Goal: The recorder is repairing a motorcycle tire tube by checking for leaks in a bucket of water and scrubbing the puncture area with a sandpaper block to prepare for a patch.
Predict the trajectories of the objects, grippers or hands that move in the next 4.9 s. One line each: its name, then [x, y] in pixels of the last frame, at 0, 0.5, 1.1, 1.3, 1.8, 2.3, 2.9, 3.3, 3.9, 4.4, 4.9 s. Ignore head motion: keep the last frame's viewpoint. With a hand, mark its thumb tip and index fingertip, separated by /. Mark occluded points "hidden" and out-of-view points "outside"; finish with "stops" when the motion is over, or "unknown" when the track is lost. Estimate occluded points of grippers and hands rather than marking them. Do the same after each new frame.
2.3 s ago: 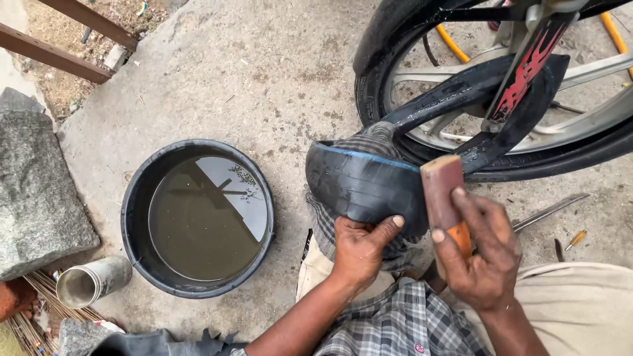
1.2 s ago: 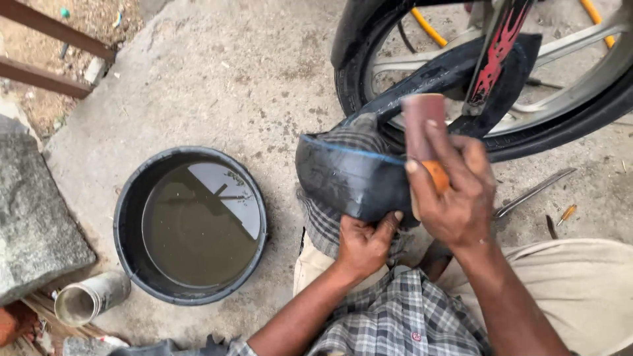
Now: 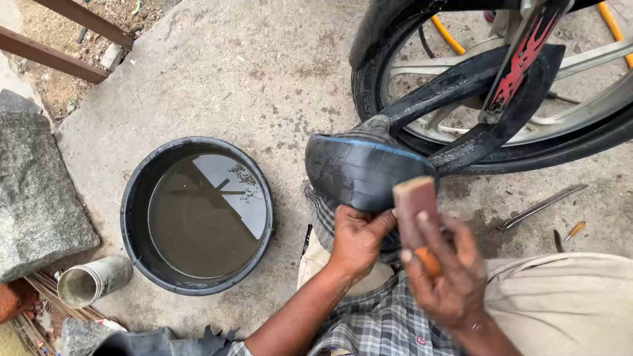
sandpaper block with orange band: [418, 223] [421, 217] [445, 154] [433, 208] [449, 148] [449, 183] [419, 187] [416, 220] [414, 186] [398, 164] [405, 161]
black inner tube with blue stripe: [366, 172] [362, 177] [367, 176] [358, 170] [369, 169] [367, 172] [357, 171] [355, 169] [353, 173] [351, 177] [352, 178]
left hand: [400, 215]/[402, 203] [396, 215]/[402, 212] [400, 213]/[403, 210] [391, 210]/[389, 196] [402, 212]/[407, 203] [400, 210]/[404, 206] [397, 215]/[399, 219] [392, 214]/[393, 203] [400, 218]/[403, 210] [399, 221]/[402, 214] [396, 222]/[400, 222]
right hand: [409, 246]/[426, 210] [409, 230]/[421, 194] [428, 181]/[444, 147] [425, 223]/[444, 191] [432, 186]/[457, 147] [429, 208]/[448, 172] [413, 207]/[425, 171] [412, 244]/[426, 209] [411, 209]/[416, 176] [401, 199]/[401, 168] [406, 196]/[413, 165]

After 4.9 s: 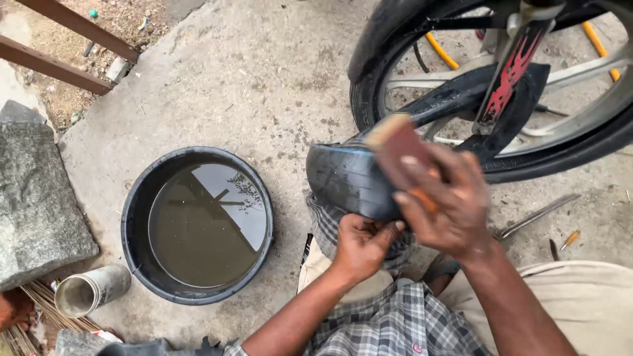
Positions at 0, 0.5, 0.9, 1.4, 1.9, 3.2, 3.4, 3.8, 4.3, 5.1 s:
sandpaper block with orange band: [405, 161] [449, 176] [448, 160] [434, 215] [422, 228] [436, 203] [426, 220] [425, 213] [414, 187] [428, 202]
black inner tube with blue stripe: [354, 180] [368, 182] [368, 181] [365, 180] [366, 181] [364, 192] stops
left hand: [396, 223]/[400, 223] [397, 216]/[398, 216] [399, 219]/[398, 224] [396, 222]/[396, 206] [398, 220]/[398, 197] [396, 229]/[392, 214] [394, 231]/[391, 211] [397, 227]/[396, 215] [402, 226]/[402, 213] [400, 226]/[398, 207]
right hand: [406, 196]/[413, 164] [425, 210]/[435, 179] [432, 187]/[451, 153] [426, 229]/[437, 211] [418, 236]/[427, 209] [436, 229]/[445, 194] [424, 239]/[427, 206] [432, 228]/[433, 193] [415, 209]/[414, 173] [426, 219]/[426, 185]

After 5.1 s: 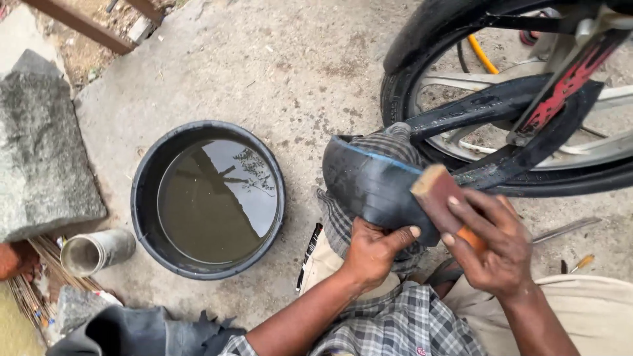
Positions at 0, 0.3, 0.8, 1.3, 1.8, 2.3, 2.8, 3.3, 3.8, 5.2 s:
sandpaper block with orange band: [447, 208] [468, 177] [477, 190] [437, 217] [438, 171] [470, 178] [455, 223] [432, 238] [442, 191] [519, 178]
black inner tube with blue stripe: [376, 188] [384, 188] [386, 179] [378, 180] [375, 176] [382, 187] [383, 180] [382, 183] [377, 179] [404, 190]
left hand: [413, 229]/[413, 208] [412, 230]/[409, 204] [406, 224]/[402, 196] [412, 231]/[414, 223] [411, 227]/[416, 220] [411, 229]/[416, 224] [412, 230]/[417, 222] [409, 232]/[413, 231] [411, 237]/[410, 245] [420, 207]/[426, 191]
right hand: [442, 225]/[448, 190] [448, 217]/[457, 181] [474, 211]/[492, 174] [424, 236]/[435, 200] [431, 207]/[449, 172] [444, 210]/[464, 184] [440, 242]/[461, 211] [422, 246]/[439, 214] [429, 208]/[448, 172] [472, 202]/[489, 183]

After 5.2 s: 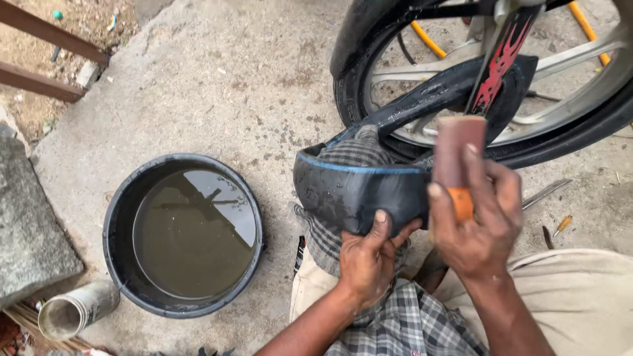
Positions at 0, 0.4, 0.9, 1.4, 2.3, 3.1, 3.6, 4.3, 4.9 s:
sandpaper block with orange band: [458, 168] [447, 156] [437, 195] [412, 235] [417, 215] [446, 178] [424, 225] [433, 170] [409, 232]
black inner tube with blue stripe: [362, 195] [355, 188] [355, 184] [354, 185] [343, 188] [358, 191] [345, 187] [353, 194] [349, 192]
left hand: [379, 210]/[385, 191] [384, 199]/[389, 185] [382, 201]/[387, 185] [387, 206]/[392, 192] [378, 234]/[374, 202] [389, 230]/[385, 240] [383, 230]/[383, 233] [386, 233]/[388, 226] [384, 233]/[387, 220]
right hand: [423, 198]/[429, 179] [426, 187]/[451, 151] [417, 211]/[433, 181] [406, 240]/[424, 205] [417, 235]/[433, 194] [425, 221]/[434, 184] [427, 241]/[430, 207] [423, 211]/[434, 174] [409, 239]/[417, 204]

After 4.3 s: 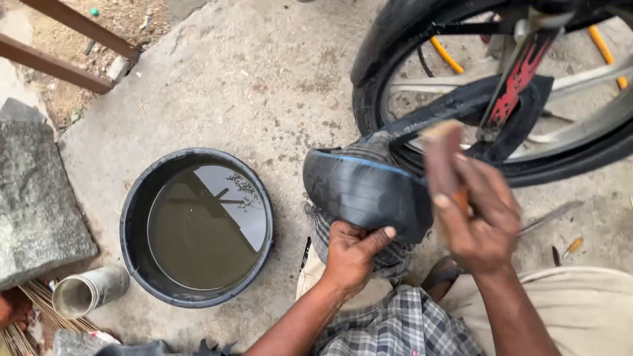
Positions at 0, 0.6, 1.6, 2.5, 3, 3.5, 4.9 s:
sandpaper block with orange band: [446, 172] [418, 230] [408, 165] [432, 162] [461, 182] [433, 203] [441, 208]
left hand: [396, 231]/[398, 224] [394, 230]/[397, 219] [401, 236]/[405, 227] [401, 233]/[406, 225] [399, 231]/[402, 225] [384, 233]/[385, 221] [392, 228]/[397, 222]
right hand: [434, 211]/[447, 175] [418, 237]/[428, 204] [418, 200]/[421, 161] [427, 209]/[431, 171] [449, 217]/[455, 179] [437, 225]/[450, 188] [425, 226]/[441, 197]

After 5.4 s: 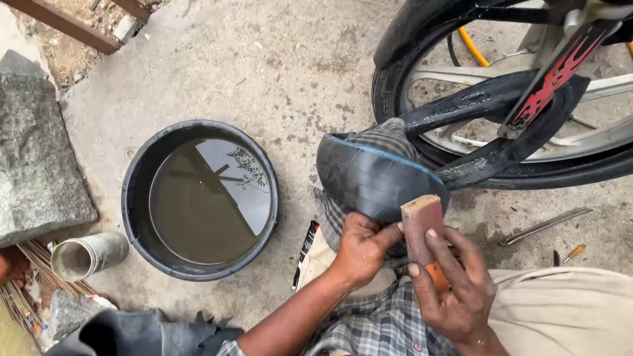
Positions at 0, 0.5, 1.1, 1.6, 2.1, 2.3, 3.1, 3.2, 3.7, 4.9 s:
sandpaper block with orange band: [426, 241] [425, 193] [478, 186] [434, 242] [432, 237] [478, 165] [483, 137] [500, 157] [430, 202] [447, 210]
black inner tube with blue stripe: [377, 180] [365, 178] [385, 187] [383, 179] [385, 184] [384, 185] [390, 188] [386, 190] [369, 187] [374, 188]
left hand: [404, 226]/[410, 221] [407, 228]/[412, 228] [411, 228]/[415, 231] [411, 227]/[414, 230] [408, 229]/[416, 230] [411, 230]/[411, 237] [408, 234]/[412, 229] [400, 231]/[402, 217] [406, 235]/[407, 219] [410, 233]/[412, 221]
right hand: [425, 248]/[444, 217] [417, 215]/[431, 181] [442, 214]/[465, 181] [428, 246]/[435, 234] [418, 249]/[436, 213] [456, 190]/[481, 159] [460, 171]/[482, 133] [478, 177]/[499, 141] [423, 224]/[421, 188] [444, 227]/[448, 192]

